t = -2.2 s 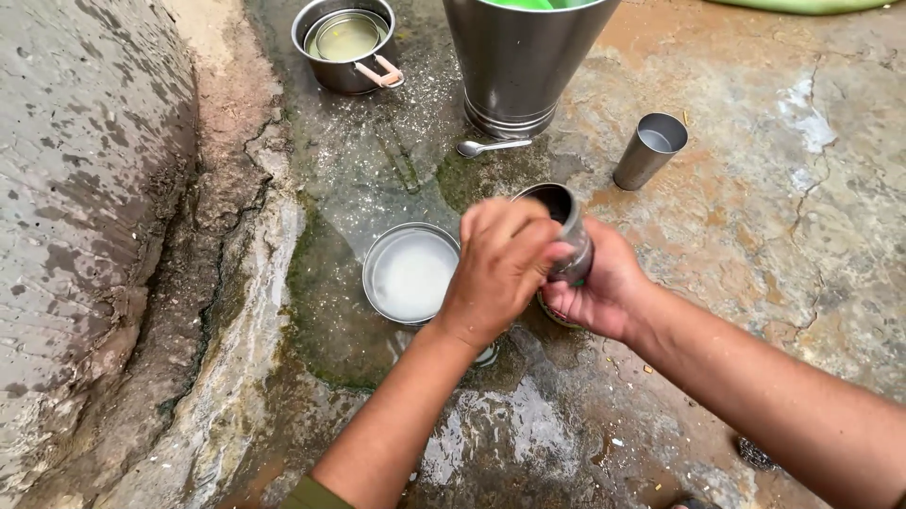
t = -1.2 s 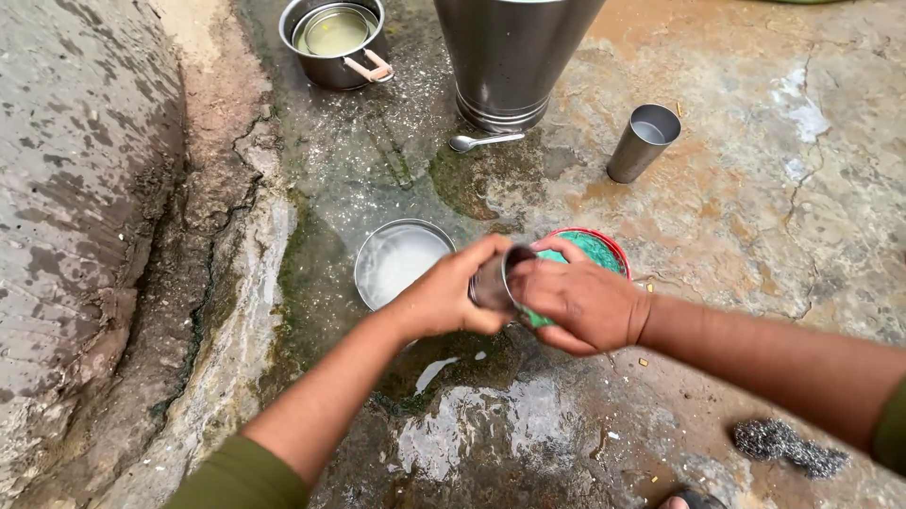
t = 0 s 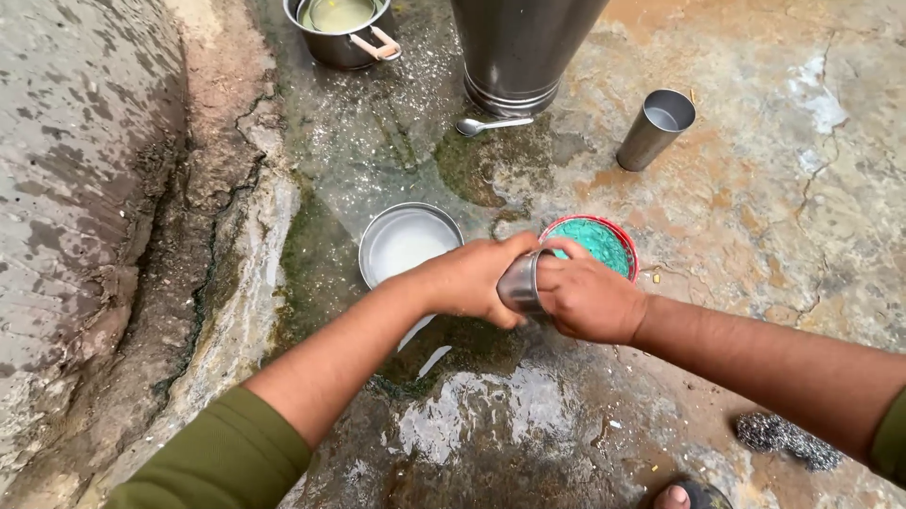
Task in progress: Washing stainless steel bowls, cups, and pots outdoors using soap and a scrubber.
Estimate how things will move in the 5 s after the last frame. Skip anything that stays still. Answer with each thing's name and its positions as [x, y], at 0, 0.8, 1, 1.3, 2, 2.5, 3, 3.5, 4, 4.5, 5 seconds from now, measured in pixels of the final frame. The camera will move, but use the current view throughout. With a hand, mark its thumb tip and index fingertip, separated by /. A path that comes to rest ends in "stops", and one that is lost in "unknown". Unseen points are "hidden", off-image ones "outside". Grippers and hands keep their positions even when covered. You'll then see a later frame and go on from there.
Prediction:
short steel cup: [525, 283] [510, 269] [505, 296] [515, 244] [662, 208] [654, 228] [668, 210] stops
steel bowl: [411, 247] [411, 247] [411, 247] [411, 247] [408, 252] [423, 226] [436, 227] [452, 260] [491, 264] [504, 243] [507, 243]
green scrub pad: hidden hidden hidden hidden hidden hidden [554, 270] [535, 237] [478, 226] [484, 204] [483, 211]
left hand: [515, 328]/[537, 253] [494, 299]/[513, 233] [497, 342]/[513, 267] [486, 268]/[504, 223] [447, 295]/[443, 279] [417, 228]/[416, 224] [379, 216]/[401, 215] [412, 231]/[430, 231] [444, 240]/[477, 252] [424, 216]/[490, 219] [433, 216]/[494, 215]
right hand: [547, 309]/[522, 304] [528, 305]/[510, 301] [539, 321]/[527, 319] [507, 271]/[493, 258] [650, 214]/[676, 200] [644, 196]/[656, 193] [550, 279]/[550, 274] [546, 221]/[531, 218] [479, 270]/[471, 244] [479, 278]/[471, 247] [498, 277]/[478, 257]

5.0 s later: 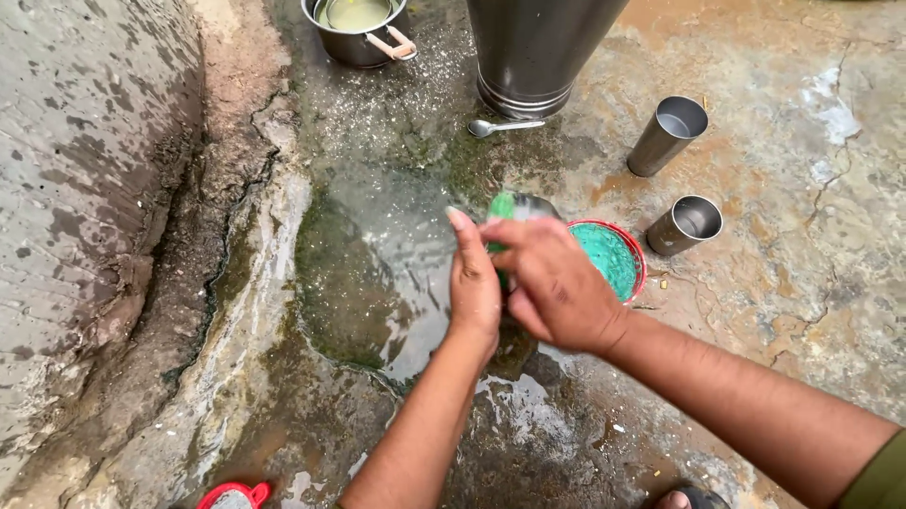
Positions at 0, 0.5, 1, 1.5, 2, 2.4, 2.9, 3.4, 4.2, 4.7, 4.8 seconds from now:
steel bowl: [524, 249] [527, 241] [564, 250] [555, 244] [543, 255] [567, 242] [548, 256] [516, 242] [546, 263] [544, 265] [574, 265]
green scrub pad: [501, 216] [515, 214] [575, 189] [538, 183] [534, 231] [574, 170] [557, 185] [555, 224] [567, 195] [526, 205] [529, 206]
left hand: [450, 218]/[509, 220] [463, 218]/[516, 227] [625, 324]/[593, 252] [517, 226]/[542, 247] [503, 218]/[543, 222] [588, 289]/[583, 245] [504, 222]/[543, 242] [435, 212]/[495, 209] [484, 217]/[530, 241] [535, 268]/[548, 284] [607, 310]/[590, 305]
right hand: [513, 282]/[494, 261] [508, 286]/[489, 237] [564, 175]/[551, 188] [552, 184]/[534, 158] [530, 264]/[518, 222] [576, 161]/[556, 188] [570, 174]/[538, 180] [552, 261]/[537, 214] [591, 188]/[560, 210] [556, 208]/[548, 211] [579, 206]/[561, 219]

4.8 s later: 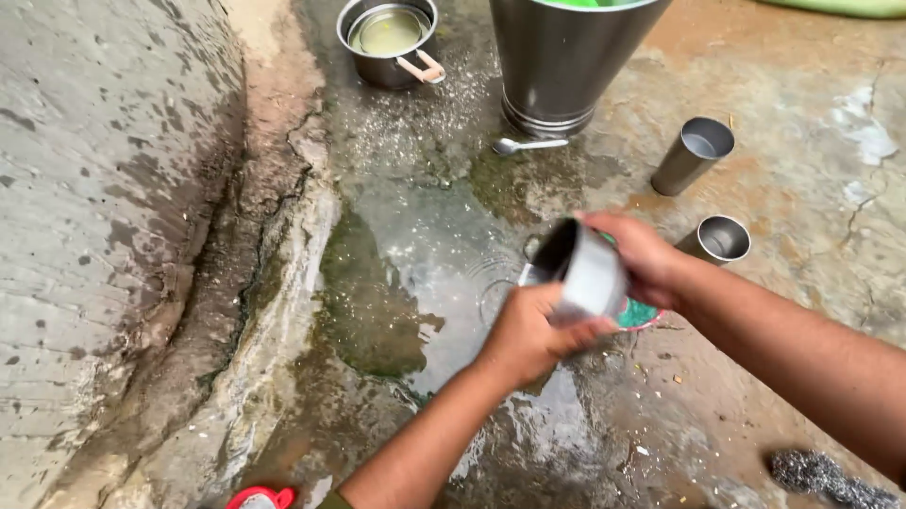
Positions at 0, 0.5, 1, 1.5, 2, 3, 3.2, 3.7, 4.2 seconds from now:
steel bowl: [576, 276] [553, 289] [558, 282] [537, 242] [545, 245] [537, 246] [540, 241] [539, 233] [523, 256]
green scrub pad: [532, 219] [546, 228] hidden hidden hidden [519, 274] [521, 283] [524, 305] [527, 318]
left hand: [608, 321]/[592, 316] [535, 240]/[552, 271] [454, 223]/[518, 248] [475, 216]/[494, 223] [492, 237]/[480, 223] [503, 231]/[481, 217] [503, 230]/[479, 215] [491, 270]/[468, 220] [470, 282]/[454, 230]
right hand: [580, 219]/[563, 232] [559, 239]/[547, 215] [596, 220]/[579, 223] [523, 316]/[524, 297] [517, 333]/[504, 300] [511, 345]/[529, 262] [514, 330]/[496, 284] [546, 325]/[524, 295] [552, 324]/[526, 309]

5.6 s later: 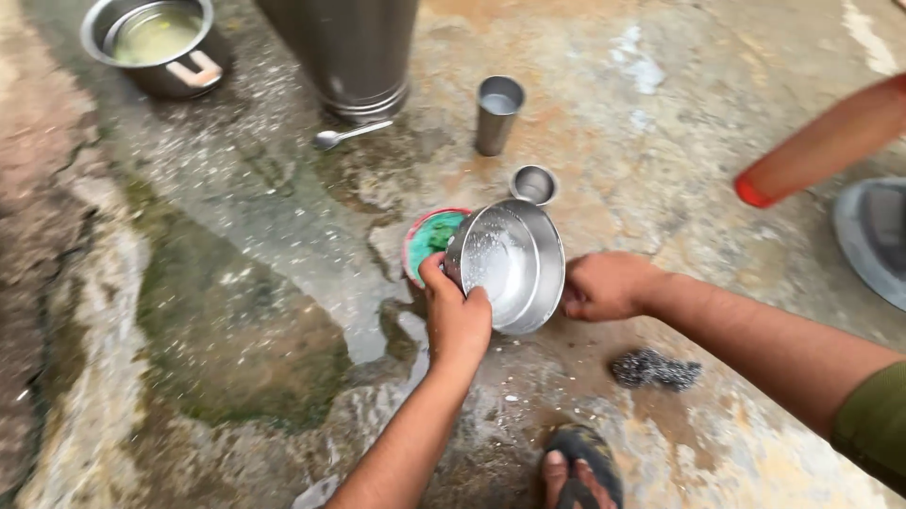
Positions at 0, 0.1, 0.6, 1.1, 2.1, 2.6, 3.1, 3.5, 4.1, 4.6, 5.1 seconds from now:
steel bowl: [507, 267] [530, 270] [571, 277] [440, 232] [168, 287] [218, 284] [230, 290] [239, 302] [341, 315] [322, 302] [329, 305]
steel wool scrubber: [654, 370] [654, 370] [650, 347] [558, 267] [327, 302] [347, 207] [388, 272] [375, 243] [332, 296] [347, 289] [349, 343]
left hand: [476, 289]/[441, 256] [501, 292]/[466, 256] [546, 297]/[508, 260] [420, 267]/[369, 242] [152, 327]/[111, 329] [205, 323]/[140, 322] [212, 325]/[148, 321] [200, 324]/[145, 304] [268, 316]/[265, 291] [258, 303]/[252, 279] [262, 307]/[254, 282]
right hand: [573, 312]/[580, 301] [594, 352]/[604, 318] [659, 353]/[630, 304] [577, 281]/[531, 256] [342, 310]/[317, 293] [330, 244]/[315, 216] [351, 259]/[330, 275] [343, 264]/[345, 239] [313, 323]/[293, 313] [338, 304]/[327, 297] [330, 337]/[324, 331]

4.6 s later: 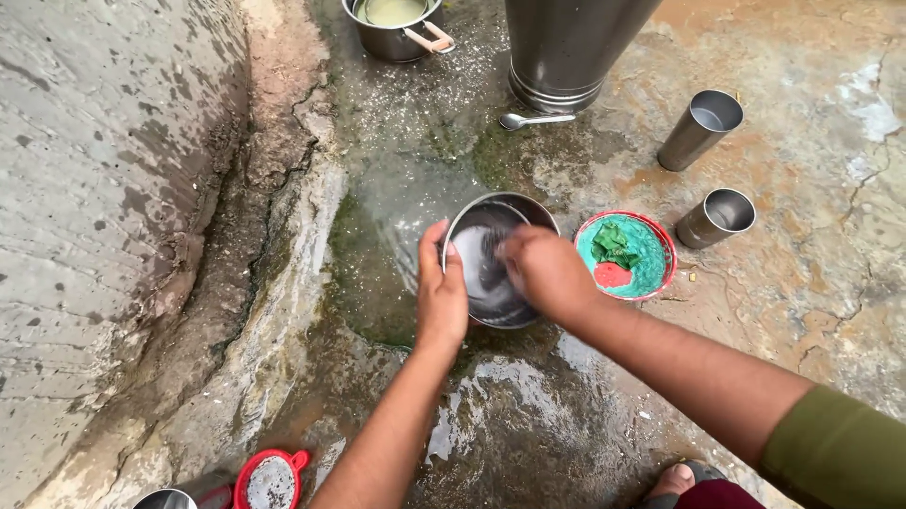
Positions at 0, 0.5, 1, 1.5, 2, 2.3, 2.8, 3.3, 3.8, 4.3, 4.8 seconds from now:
steel bowl: [500, 260] [505, 265] [522, 275] [504, 263] [492, 248] [501, 230] [499, 226] [498, 242] [505, 268] [494, 247] [498, 244]
steel wool scrubber: [494, 257] [484, 307] [495, 260] [494, 233] [511, 261] [487, 309] [497, 300] hidden hidden hidden hidden
left hand: [449, 245]/[445, 222] [451, 249]/[445, 225] [468, 262]/[461, 235] [450, 249]/[444, 221] [437, 237]/[430, 203] [450, 238]/[434, 195] [460, 273]/[429, 237] [452, 279]/[424, 234] [453, 283]/[439, 227] [455, 281]/[437, 232] [459, 248]/[453, 219]
right hand: [508, 267]/[500, 257] [491, 295]/[487, 288] [492, 279]/[486, 267] [494, 319]/[489, 245] [520, 300]/[497, 264] [482, 316]/[468, 272] [502, 310]/[486, 282] [525, 305]/[506, 282] [543, 302]/[518, 287] [535, 299]/[511, 286] [523, 303]/[506, 282]

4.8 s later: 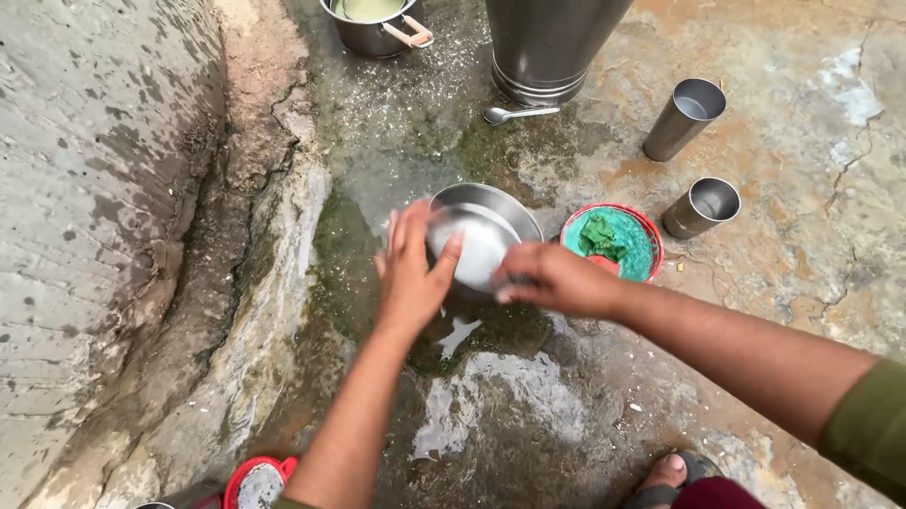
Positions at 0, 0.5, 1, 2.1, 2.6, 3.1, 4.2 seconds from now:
steel bowl: [481, 240] [484, 270] [488, 254] [506, 257] [495, 249] [498, 238] [498, 186]
steel wool scrubber: hidden hidden [478, 291] hidden hidden [504, 193] [522, 268]
left hand: [442, 246]/[434, 217] [457, 229]/[480, 255] [437, 230]/[474, 252] [451, 244]/[478, 275] [461, 200]/[498, 224] [464, 251]/[498, 242] [526, 228]/[510, 239]
right hand: [508, 299]/[491, 278] [492, 245]/[483, 221] [473, 317]/[464, 253] [535, 222]/[514, 196] [477, 333]/[469, 250] [480, 296]/[488, 172] [564, 172]/[492, 208]

